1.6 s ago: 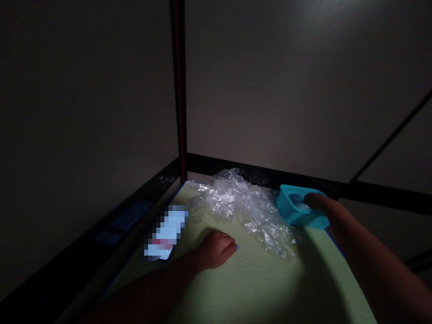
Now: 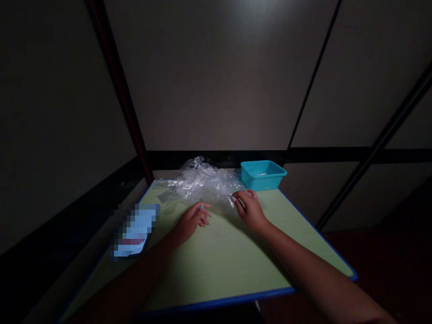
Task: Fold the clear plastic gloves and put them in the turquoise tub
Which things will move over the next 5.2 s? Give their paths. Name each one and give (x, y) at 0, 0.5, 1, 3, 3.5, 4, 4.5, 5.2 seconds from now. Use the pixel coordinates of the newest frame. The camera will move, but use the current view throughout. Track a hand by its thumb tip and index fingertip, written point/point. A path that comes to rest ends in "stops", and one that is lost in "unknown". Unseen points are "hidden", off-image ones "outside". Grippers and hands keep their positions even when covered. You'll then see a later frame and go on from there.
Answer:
clear plastic glove: (223, 199) (210, 234) (215, 255) (220, 235) (219, 251) (217, 250) (217, 232) (216, 234)
left hand: (206, 207)/(209, 207) (199, 201)/(207, 204) (208, 208)/(217, 215) (197, 205)/(196, 206) (212, 218)/(209, 228) unknown
right hand: (234, 200)/(231, 202) (217, 240)/(215, 241) (216, 223)/(219, 218) (227, 205)/(232, 208) (229, 211)/(220, 204) (223, 214)/(226, 217) (234, 199)/(235, 204) (230, 208)/(227, 208)

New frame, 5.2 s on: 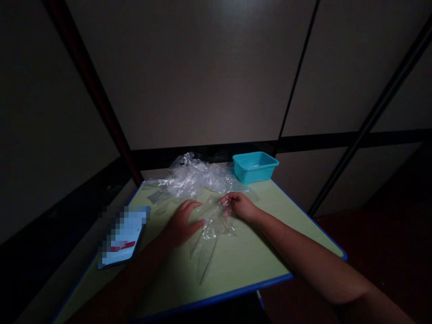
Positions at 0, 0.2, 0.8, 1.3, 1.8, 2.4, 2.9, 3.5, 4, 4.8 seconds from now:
clear plastic glove: (211, 229) (209, 233) (202, 240) (211, 238) (212, 237) (214, 244) (209, 245) (214, 241) (214, 247) (212, 245)
left hand: (202, 220)/(202, 206) (211, 240)/(210, 208) (204, 222)/(206, 210) (209, 243)/(208, 212) (215, 246)/(209, 210) (215, 247)/(210, 214) (210, 230)/(202, 205) (207, 255)/(205, 211) (219, 242)/(218, 210) (212, 232)/(206, 210)
right hand: (224, 203)/(221, 202) (223, 197)/(216, 198) (229, 228)/(205, 236) (222, 206)/(216, 206) (218, 234)/(211, 211) (216, 234)/(209, 209) (217, 254)/(210, 212) (219, 228)/(217, 203) (212, 244)/(208, 205) (213, 253)/(209, 211)

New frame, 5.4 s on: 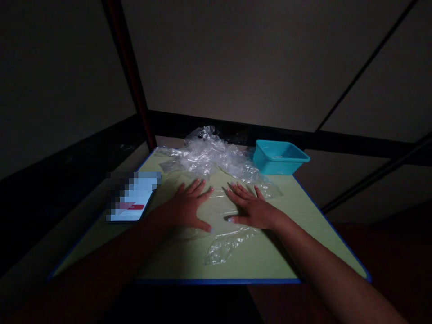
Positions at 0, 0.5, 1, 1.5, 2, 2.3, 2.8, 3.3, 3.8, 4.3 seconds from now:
clear plastic glove: (219, 223) (217, 218) (212, 221) (209, 224) (212, 228) (210, 228) stops
left hand: (211, 228)/(212, 188) (207, 215)/(209, 181) (208, 184)/(211, 176) (212, 218)/(221, 198) (210, 218)/(220, 197) stops
right hand: (228, 223)/(226, 189) (230, 233)/(228, 190) (230, 242)/(218, 236) (220, 259)/(208, 245) (223, 281)/(206, 269) (223, 267)/(206, 252) (224, 271)/(207, 258) (223, 279)/(208, 266) (222, 265)/(210, 255) (222, 277)/(205, 267)

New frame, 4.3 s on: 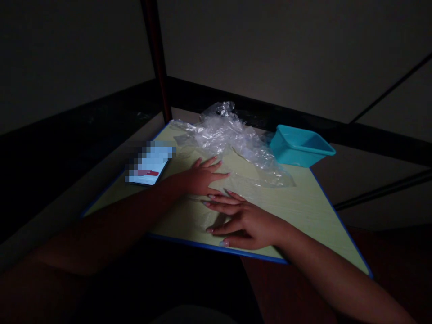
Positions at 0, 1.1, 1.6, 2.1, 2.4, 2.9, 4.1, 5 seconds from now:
clear plastic glove: (215, 204) (221, 199) (217, 199) (218, 203) (218, 204) (230, 200) (234, 197) (232, 200)
left hand: (219, 194)/(229, 175) (214, 167)/(209, 151) (217, 161)/(214, 140) (222, 163)/(221, 147) (231, 176)/(231, 169) (226, 218)/(225, 204) (228, 195)/(220, 198) (235, 188)/(220, 200)
right hand: (225, 247)/(211, 235) (240, 212)/(239, 207) (243, 221)/(241, 210) (229, 227)/(229, 221) (229, 219)/(230, 222) (235, 205)/(236, 204) (253, 213)/(248, 213) (248, 211)/(246, 213)

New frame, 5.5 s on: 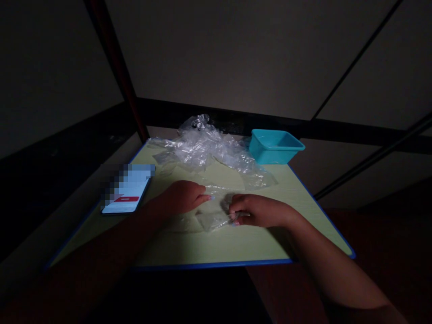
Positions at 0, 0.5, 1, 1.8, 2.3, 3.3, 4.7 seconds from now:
left hand: (211, 198)/(198, 203) (215, 229)/(209, 224) (218, 212)/(205, 217) (214, 217)/(210, 211) (216, 206)/(213, 199) (214, 200)/(214, 196) unknown
right hand: (236, 225)/(236, 226) (239, 223)/(240, 224) (244, 228)/(243, 229) (242, 227)/(243, 224) (240, 227)/(244, 225) (227, 223)/(231, 229) (225, 223)/(229, 226)

